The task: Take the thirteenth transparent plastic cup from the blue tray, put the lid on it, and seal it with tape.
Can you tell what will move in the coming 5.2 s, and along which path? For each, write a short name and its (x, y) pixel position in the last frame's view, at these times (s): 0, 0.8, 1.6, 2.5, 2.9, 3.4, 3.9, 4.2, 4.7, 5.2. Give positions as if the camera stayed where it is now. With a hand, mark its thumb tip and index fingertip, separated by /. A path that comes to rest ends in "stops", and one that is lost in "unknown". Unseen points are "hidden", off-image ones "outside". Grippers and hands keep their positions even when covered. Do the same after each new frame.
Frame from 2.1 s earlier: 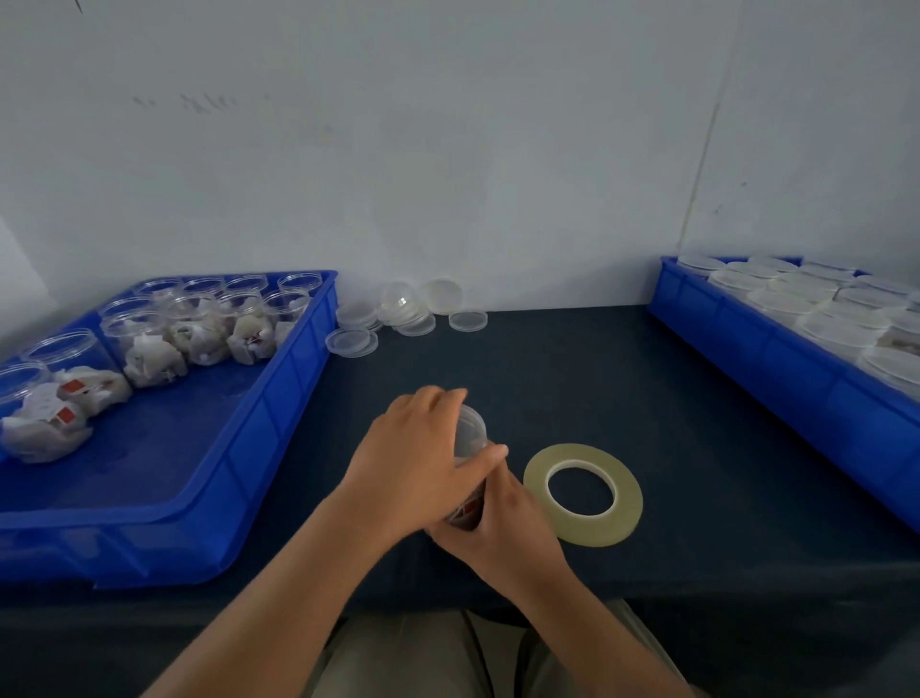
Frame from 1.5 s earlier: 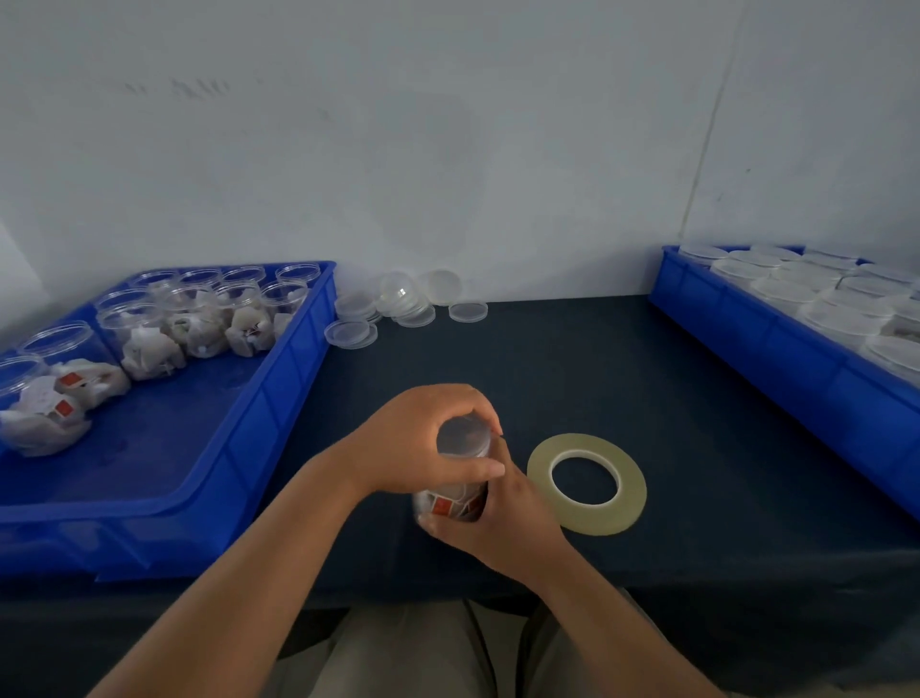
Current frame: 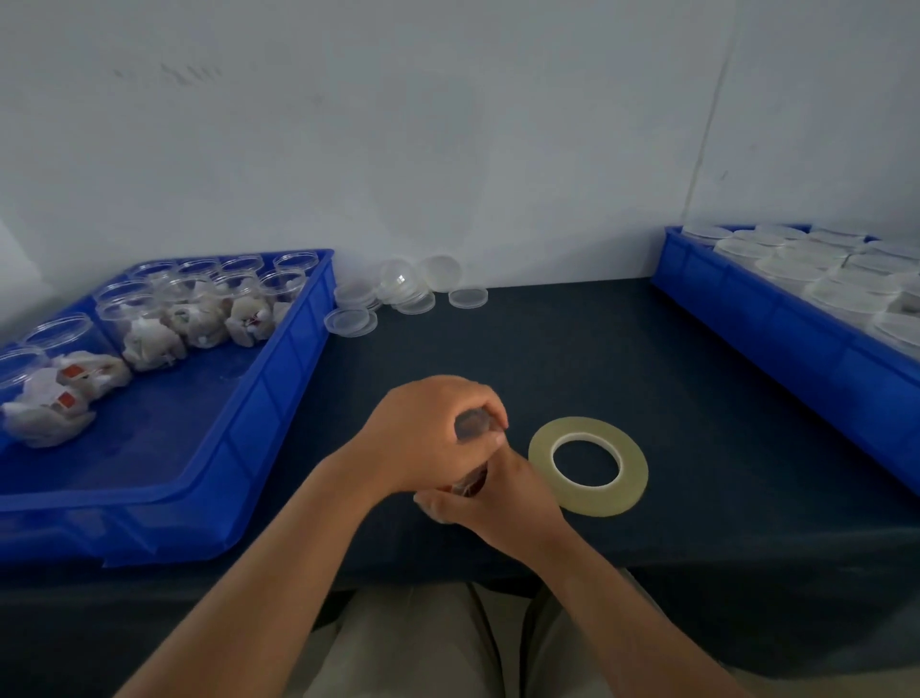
clear plastic cup with tea bags: (466, 469) (450, 457) (441, 461) (449, 465) (449, 465) (449, 465) (449, 465) (449, 465) (449, 465) (477, 486)
round translucent plastic lid: (467, 422) (456, 411) (449, 411) (447, 419) (447, 419) (447, 419) (447, 419) (447, 419) (447, 419) (476, 419)
yellowish tape roll: (588, 465) (588, 465) (588, 465) (589, 468) (566, 437) (561, 450) (554, 465) (546, 464) (536, 477) (562, 474)
left hand: (500, 432)/(504, 418) (496, 434)/(473, 360) (493, 430)/(461, 371) (493, 451)/(447, 361) (550, 463)/(536, 413) (525, 448)/(526, 445) (524, 458)/(520, 460) (510, 465)/(515, 467) (445, 468)/(456, 458) (486, 450)/(451, 402)
right hand: (414, 498)/(451, 429) (429, 484)/(453, 426) (420, 481)/(454, 416) (555, 495)/(581, 498) (577, 474)/(567, 477) (556, 484)/(566, 493) (586, 470)/(561, 432) (549, 490)/(509, 473) (541, 482)/(517, 491) (550, 477)/(536, 492)

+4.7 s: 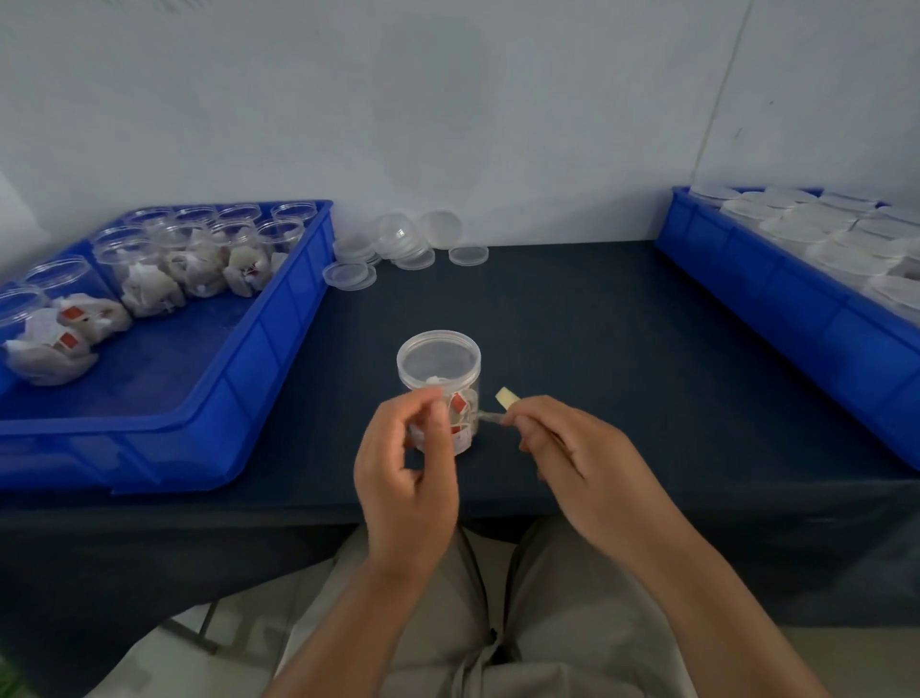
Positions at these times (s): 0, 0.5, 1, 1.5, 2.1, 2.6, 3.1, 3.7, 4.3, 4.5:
clear plastic cup with tea bags: (444, 399) (466, 421) (482, 432) (482, 432) (483, 432) (479, 449) (480, 440) (473, 435) (481, 442) (489, 436)
round translucent plastic lid: (438, 357) (468, 361) (492, 380) (491, 379) (502, 373) (501, 386) (507, 383) (489, 374) (505, 384) (512, 381)
yellowish tape roll: (523, 414) (549, 415) (559, 424) (558, 427) (577, 427) (572, 413) (567, 419) (550, 414) (560, 419) (567, 422)
left hand: (436, 405)/(447, 396) (477, 391)/(444, 346) (527, 424)/(479, 345) (511, 398)/(471, 342) (505, 374)/(504, 342) (487, 376)/(504, 386) (472, 364)/(486, 353) (490, 368)/(479, 351) (480, 365)/(505, 380) (489, 362)/(484, 341)
right hand: (528, 419)/(505, 430) (538, 417)/(524, 433) (534, 420)/(521, 434) (533, 418)/(521, 418) (555, 413)/(530, 400) (540, 412)/(538, 361) (533, 411)/(531, 380) (542, 418)/(539, 368) (541, 417)/(530, 379) (542, 412)/(535, 379)

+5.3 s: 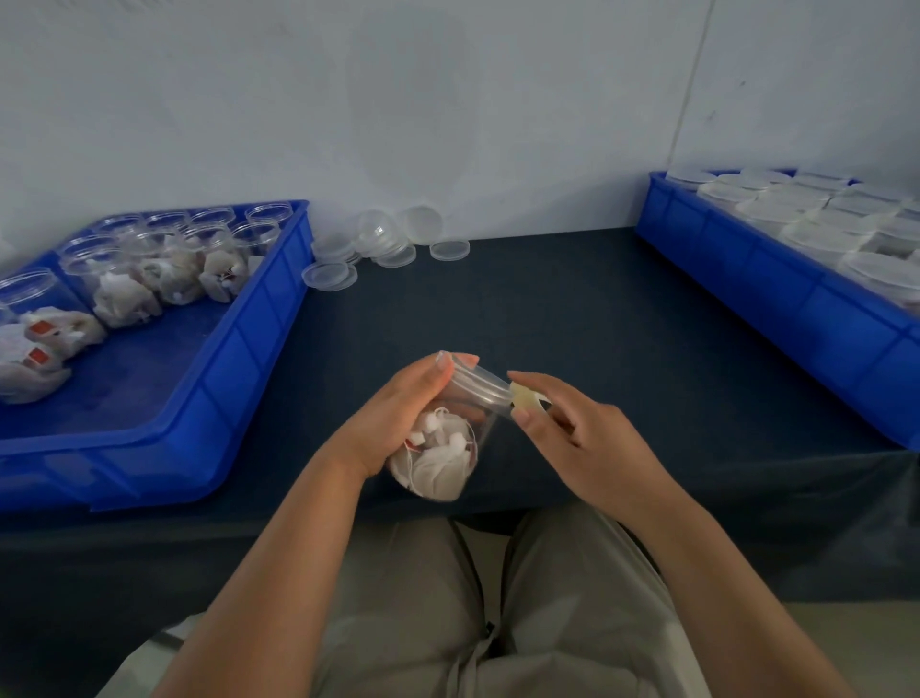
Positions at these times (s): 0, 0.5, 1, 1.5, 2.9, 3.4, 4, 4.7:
clear plastic cup with tea bags: (448, 438) (467, 435) (444, 426) (451, 446) (440, 428) (461, 429) (457, 422) (436, 424)
round translucent plastic lid: (477, 381) (484, 377) (459, 369) (480, 385) (462, 371) (495, 375) (479, 369) (451, 370)
yellowish tape roll: (535, 403) (559, 405) (523, 414) (540, 410) (547, 410) (557, 418) (541, 414) (539, 409)
left hand: (449, 355)/(472, 362) (482, 369)/(458, 343) (458, 354)/(453, 358) (448, 351)/(490, 383) (437, 349)/(452, 347) (475, 342)/(474, 339) (489, 355)/(455, 320) (464, 384)/(443, 342)
right hand: (524, 407)/(512, 370) (519, 406)/(513, 375) (513, 419)/(509, 368) (518, 415)/(507, 365) (518, 415)/(521, 370) (524, 404)/(525, 375) (515, 415)/(534, 390) (511, 414)/(496, 416)

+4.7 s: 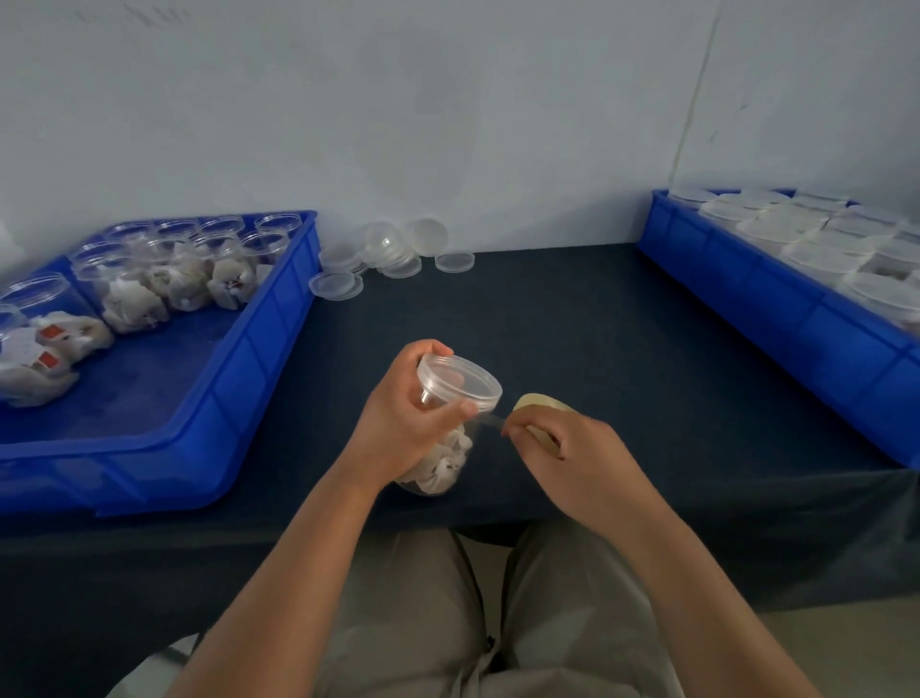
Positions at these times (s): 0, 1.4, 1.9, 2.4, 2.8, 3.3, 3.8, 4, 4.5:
clear plastic cup with tea bags: (444, 435) (470, 409) (460, 413) (458, 413) (465, 420) (469, 430) (681, 313) (843, 241) outside
round translucent plastic lid: (460, 381) (461, 361) (457, 360) (460, 359) (465, 367) (469, 377) (686, 276) (861, 191) outside
yellowish tape roll: (546, 422) (585, 398) stops
left hand: (473, 395)/(452, 354) (462, 363)/(451, 335) (455, 362)/(453, 342) (449, 358)/(448, 334) (450, 368)/(447, 340) (421, 364)/(454, 344) (405, 369)/(451, 384) (401, 368)/(447, 385) (410, 370)/(449, 388)
right hand: (518, 426)/(503, 428) (525, 408)/(540, 399) (477, 376)/(475, 338) (494, 374)/(486, 341) (498, 379)/(487, 360) (436, 416)/(469, 330) (648, 327)/(667, 234) (805, 238)/(845, 145) outside

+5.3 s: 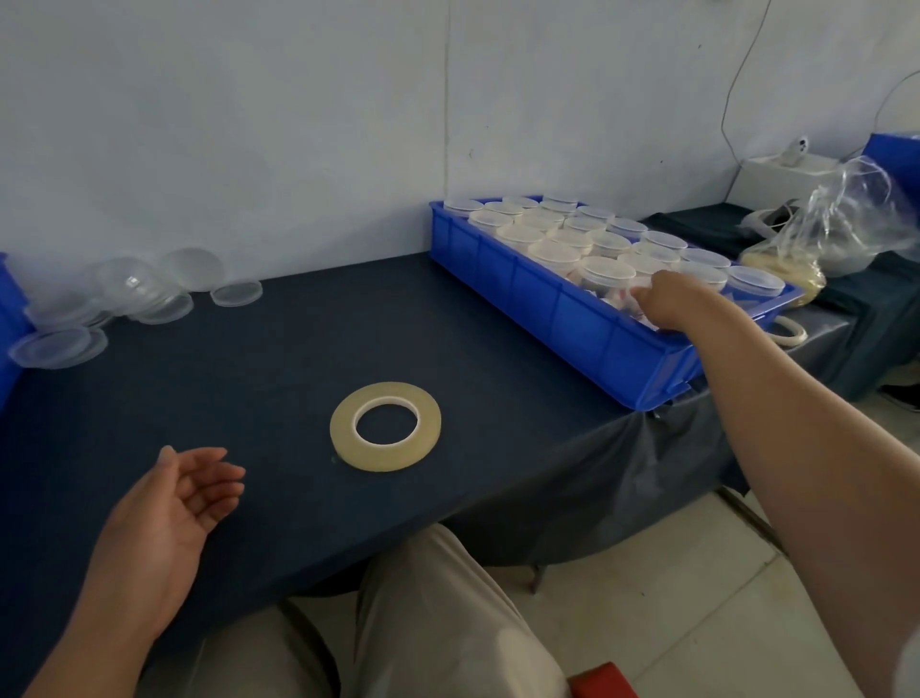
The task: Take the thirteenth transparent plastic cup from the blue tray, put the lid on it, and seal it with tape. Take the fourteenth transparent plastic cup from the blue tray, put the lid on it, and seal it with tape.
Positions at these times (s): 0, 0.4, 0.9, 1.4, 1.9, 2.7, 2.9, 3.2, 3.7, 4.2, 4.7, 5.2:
clear plastic cup with tea bags: (647, 307) (632, 303) (620, 320) hidden hidden hidden hidden hidden hidden hidden hidden hidden
clear plastic cup with tea bags: outside outside outside outside outside outside outside outside outside (234, 461) stops
left hand: (164, 447)/(218, 454) (180, 451)/(223, 456) (200, 457)/(232, 464) (185, 461)/(203, 523) outside outside outside outside outside (212, 504)/(177, 501) (113, 359)/(106, 352) (77, 387)/(44, 347)
right hand: (639, 307)/(652, 299) (631, 297)/(651, 282) (400, 331)/(391, 351) (241, 482)/(272, 513) (229, 498)/(268, 525) (231, 505)/(272, 520) (225, 505)/(267, 525) (223, 502)/(265, 526) (220, 502)/(252, 527) (170, 541)/(211, 430) (173, 535)/(221, 426) (178, 544)/(214, 424)

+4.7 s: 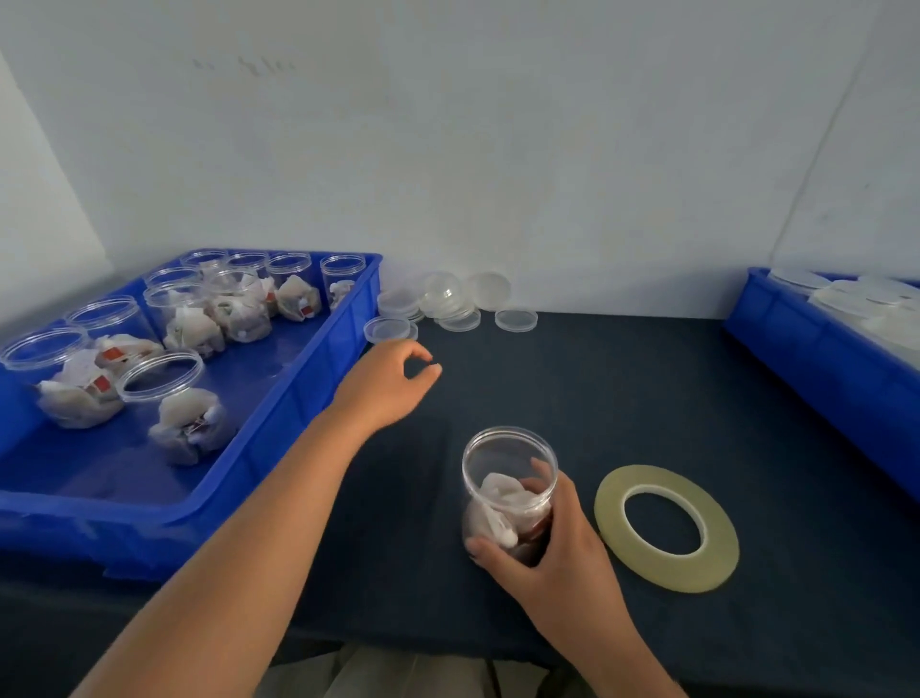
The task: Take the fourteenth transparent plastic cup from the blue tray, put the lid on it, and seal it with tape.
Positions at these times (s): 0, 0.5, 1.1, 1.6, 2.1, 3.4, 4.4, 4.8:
clear plastic cup with tea bags: (509, 496) (508, 495) (508, 497) (508, 498) (509, 498) (521, 516) (502, 522) (520, 518)
round translucent plastic lid: (388, 330) (398, 340) (435, 495) (413, 486) (444, 478) (524, 474) (506, 489) (516, 483)
left hand: (441, 363)/(434, 353) (396, 368)/(385, 331) (393, 410)/(398, 434) (436, 474)/(440, 438) (444, 476)/(445, 435) (564, 504)/(562, 425) (518, 522)/(504, 401) (580, 463)/(519, 408)
right hand: (468, 556)/(524, 465) (468, 565)/(523, 463) (469, 557)/(525, 467) (466, 553)/(522, 469) (466, 554)/(522, 465) (468, 546)/(517, 473) (464, 564)/(507, 478) (478, 550)/(511, 485)

